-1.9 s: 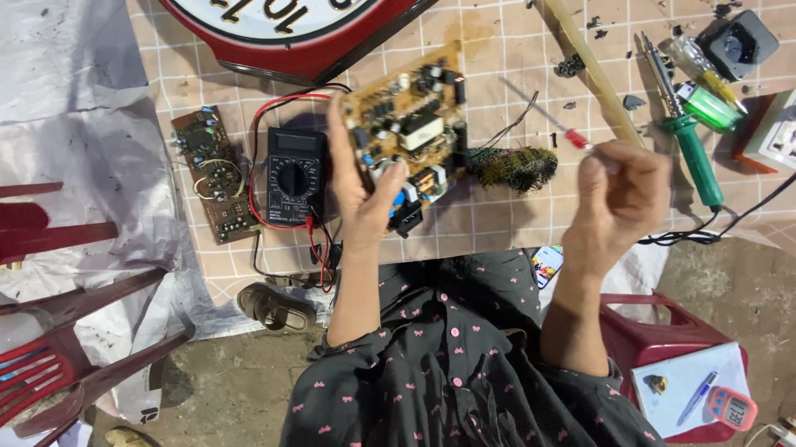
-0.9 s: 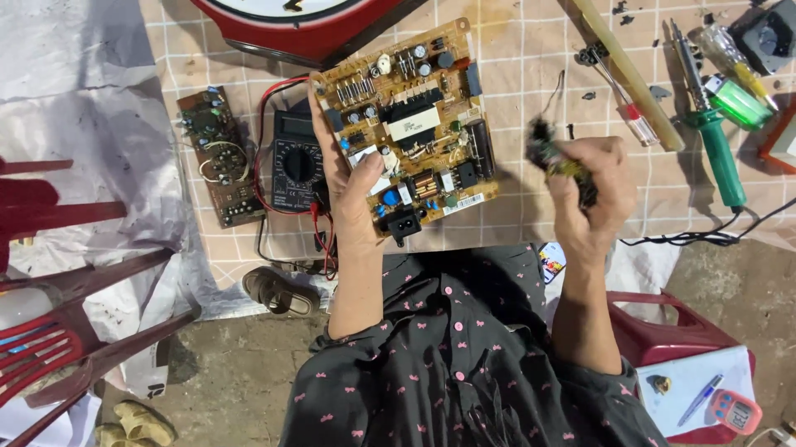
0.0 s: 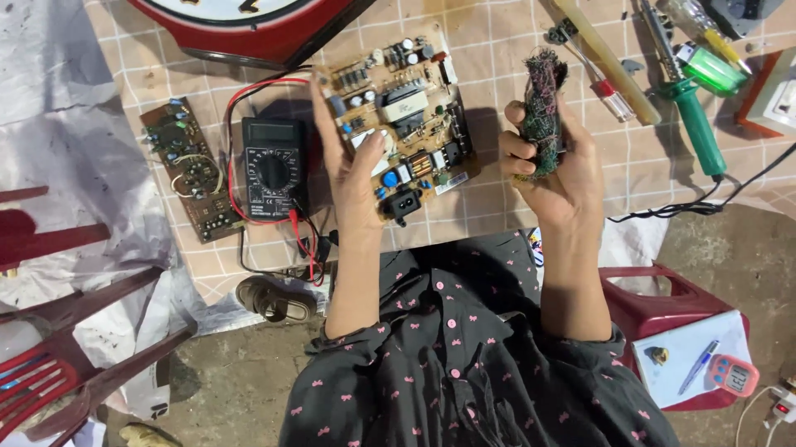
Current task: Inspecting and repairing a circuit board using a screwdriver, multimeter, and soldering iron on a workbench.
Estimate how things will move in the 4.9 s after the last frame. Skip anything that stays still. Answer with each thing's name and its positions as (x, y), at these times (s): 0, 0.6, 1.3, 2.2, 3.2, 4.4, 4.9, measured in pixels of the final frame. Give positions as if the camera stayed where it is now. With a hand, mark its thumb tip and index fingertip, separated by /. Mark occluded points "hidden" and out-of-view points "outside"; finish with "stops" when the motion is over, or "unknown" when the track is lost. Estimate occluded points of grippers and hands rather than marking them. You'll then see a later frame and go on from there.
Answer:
yellow circuit board: (396, 122) (430, 122) stops
dark scouring pad: (542, 114) (571, 122) (545, 175) (576, 164) (581, 242) (678, 112) (688, 40)
small bluish-white scrap: hidden hidden hidden (463, 215) (514, 217) hidden hidden
left hand: (381, 134)/(313, 82) (412, 119)/(384, 85) (469, 180)/(471, 183) (446, 258)/(458, 271) (514, 200)/(510, 206) (414, 151)/(412, 127) (360, 148)/(352, 119)
right hand: (553, 99)/(531, 103) (583, 118)/(568, 97) (578, 153)/(585, 144) (603, 143)/(584, 137) (527, 229)/(533, 224) (660, 70)/(662, 77) (662, 9)/outside

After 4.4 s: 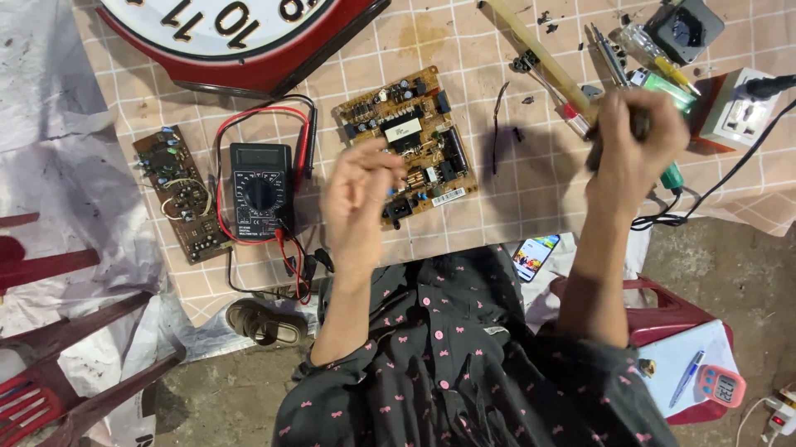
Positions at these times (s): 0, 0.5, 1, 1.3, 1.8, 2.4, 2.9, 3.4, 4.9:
yellow circuit board: (405, 147) (405, 147) (402, 147) (405, 143) (428, 144) (445, 157) (446, 158) (445, 159) (453, 166)
dark scouring pad: (626, 130) (628, 67) (491, 175) (491, 177) (544, 192) (566, 141) (549, 124) (544, 109) (523, 112)
left hand: (387, 170)/(386, 148) (337, 168)/(331, 141) (324, 153)/(307, 125) (371, 149)/(342, 113) (419, 190)/(364, 124) (428, 207)/(408, 161) (421, 207)/(413, 172) (423, 206)/(417, 179) (431, 209)/(426, 192)
right hand: (609, 94)/(611, 100) (603, 41)/(627, 23) (463, 165)/(465, 145) (461, 166)/(465, 151) (538, 195)/(540, 134) (551, 125)/(574, 97) (543, 120)/(546, 86) (516, 97)/(545, 80) (524, 97)/(494, 92)

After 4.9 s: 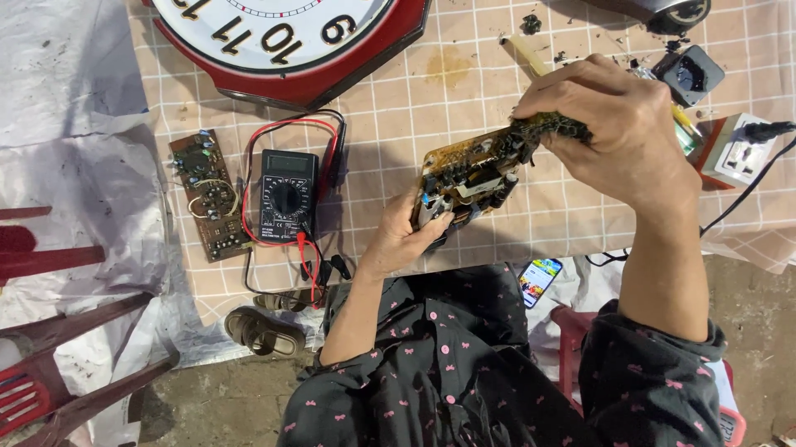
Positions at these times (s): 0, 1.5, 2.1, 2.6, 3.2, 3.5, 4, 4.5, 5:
yellow circuit board: (473, 180) (472, 176) (466, 167) (458, 163) (463, 163) (464, 163) (462, 162) (456, 164) (455, 162)
dark scouring pad: (547, 130) (559, 111) (560, 132) (582, 120) (509, 185) (485, 199) (500, 186) (552, 165) (554, 149)
left hand: (451, 218)/(448, 202) (449, 215)/(447, 185) (444, 211)/(436, 176) (439, 208)/(427, 172) (446, 212)/(432, 176) (442, 217)/(433, 182) (448, 211)/(437, 179) (440, 208)/(422, 166) (440, 211)/(419, 165)
right hand: (548, 118)/(523, 111) (542, 110)/(534, 93) (527, 133)/(533, 118) (572, 105)/(579, 103) (490, 167)/(500, 162) (465, 182)/(472, 172) (485, 168)/(490, 160) (529, 149)/(537, 144) (531, 135)/(541, 128)

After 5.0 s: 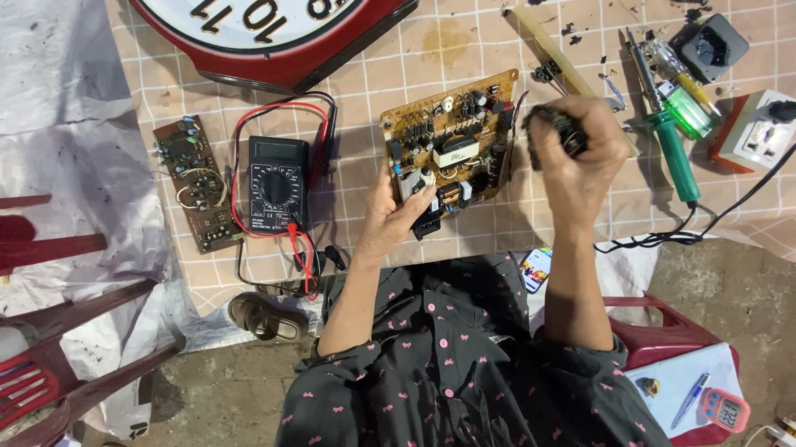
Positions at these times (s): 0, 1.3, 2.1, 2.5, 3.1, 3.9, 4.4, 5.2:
yellow circuit board: (450, 149) (471, 162) (465, 165) (466, 156) (454, 151) (447, 144) (447, 143) (467, 150)
dark scouring pad: (556, 134) (519, 119) (499, 125) (552, 100) (543, 101) (597, 119) (601, 127) (672, 60)
left hand: (434, 201)/(412, 152) (449, 205)/(441, 173) (447, 204)/(426, 152) (444, 200)/(437, 171) (440, 197)/(422, 154) (431, 192)/(398, 139) (427, 191)/(406, 144) (441, 192)/(427, 149)
right hand: (531, 119)/(543, 111) (557, 79)/(508, 92) (518, 86)/(473, 99) (517, 83)/(526, 79) (534, 83)/(521, 74) (595, 100)/(607, 95) (628, 110)/(630, 80) (704, 36)/(669, 50)

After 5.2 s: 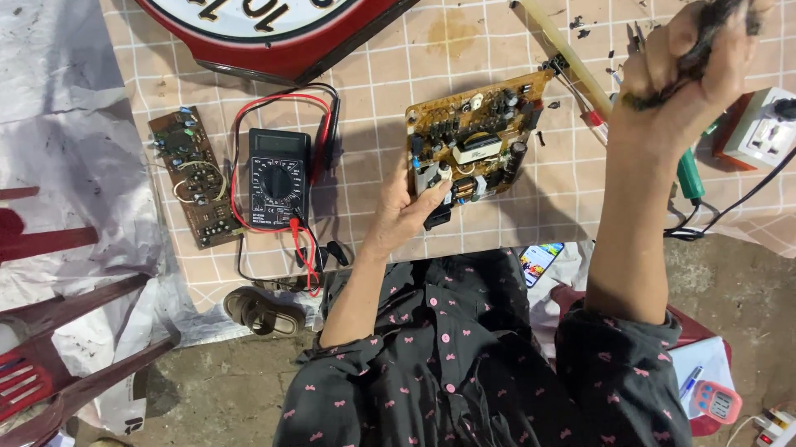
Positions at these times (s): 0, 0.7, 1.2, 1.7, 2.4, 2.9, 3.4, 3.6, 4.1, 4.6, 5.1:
yellow circuit board: (474, 145) (465, 172) (478, 220) (440, 229) (426, 169) (435, 179) (451, 187) (447, 188) (412, 168) stops
dark scouring pad: (690, 56) (744, 116) (735, 25) (668, 96) (588, 181) (573, 184) (546, 169) (536, 178) (577, 185) (579, 213) (569, 213)
left hand: (447, 188)/(433, 144) (437, 206)/(428, 160) (452, 247)/(432, 187) (419, 260)/(399, 218) (397, 215)/(372, 168) (413, 225)/(391, 182) (431, 235)/(410, 181) (428, 236)/(403, 183) (401, 221)/(362, 167) (399, 223)/(356, 174) (399, 220)/(344, 167)
right hand: (726, 32)/(687, 46) (786, 90)/(791, 38) (751, 17)/(742, 4) unknown

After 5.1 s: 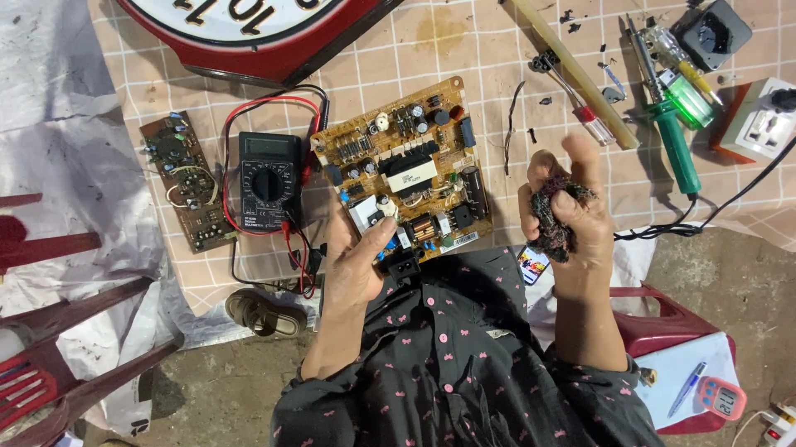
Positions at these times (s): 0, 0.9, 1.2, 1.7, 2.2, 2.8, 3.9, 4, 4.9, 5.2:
dark scouring pad: (558, 216) (529, 212) (520, 198) (511, 190) (495, 218) (506, 184) (515, 202) (516, 187) (520, 193) (520, 210)
left hand: (390, 224)/(333, 172) (391, 236)/(342, 189) (400, 234)/(350, 181) (414, 234)/(374, 183) (413, 236)/(374, 187) (415, 235)/(381, 189) (405, 240)/(367, 197) (405, 239)/(367, 192) (397, 224)/(363, 186) (387, 214)/(349, 175)
right hand: (559, 198)/(560, 157) (508, 212)/(511, 198) (494, 190)/(496, 184) (482, 182)/(483, 177) (489, 220)/(476, 206) (480, 177)/(486, 171) (481, 195)/(492, 185) (482, 179)/(489, 173) (490, 178)/(495, 169) (491, 202)/(496, 192)

